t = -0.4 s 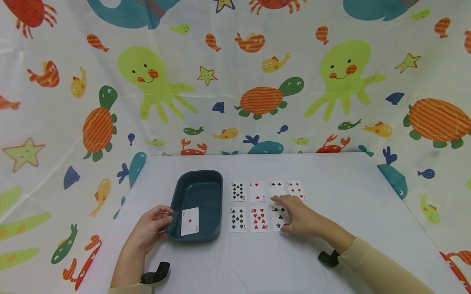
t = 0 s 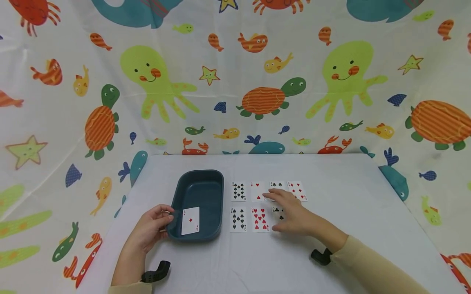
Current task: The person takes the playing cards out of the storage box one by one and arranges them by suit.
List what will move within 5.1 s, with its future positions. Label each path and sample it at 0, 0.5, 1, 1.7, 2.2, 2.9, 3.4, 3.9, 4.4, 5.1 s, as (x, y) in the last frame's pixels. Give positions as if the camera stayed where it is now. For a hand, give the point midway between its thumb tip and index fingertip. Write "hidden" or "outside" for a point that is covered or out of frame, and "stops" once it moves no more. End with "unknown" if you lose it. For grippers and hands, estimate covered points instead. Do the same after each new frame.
ace of diamonds playing card: (191, 220) (191, 220) (191, 220) (191, 220) (191, 220) (187, 224) (187, 223) (187, 218) (186, 212) (206, 204)
right hand: (263, 213) (242, 210) (209, 212) (180, 216) (178, 220) (181, 223) (181, 220) (179, 217) (178, 211) (199, 203)

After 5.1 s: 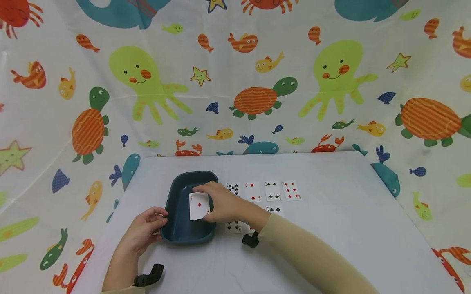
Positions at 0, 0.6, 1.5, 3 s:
ace of diamonds playing card: (199, 206) (224, 206) (270, 209) (298, 220)
right hand: (192, 205) (218, 205) (265, 208) (295, 219)

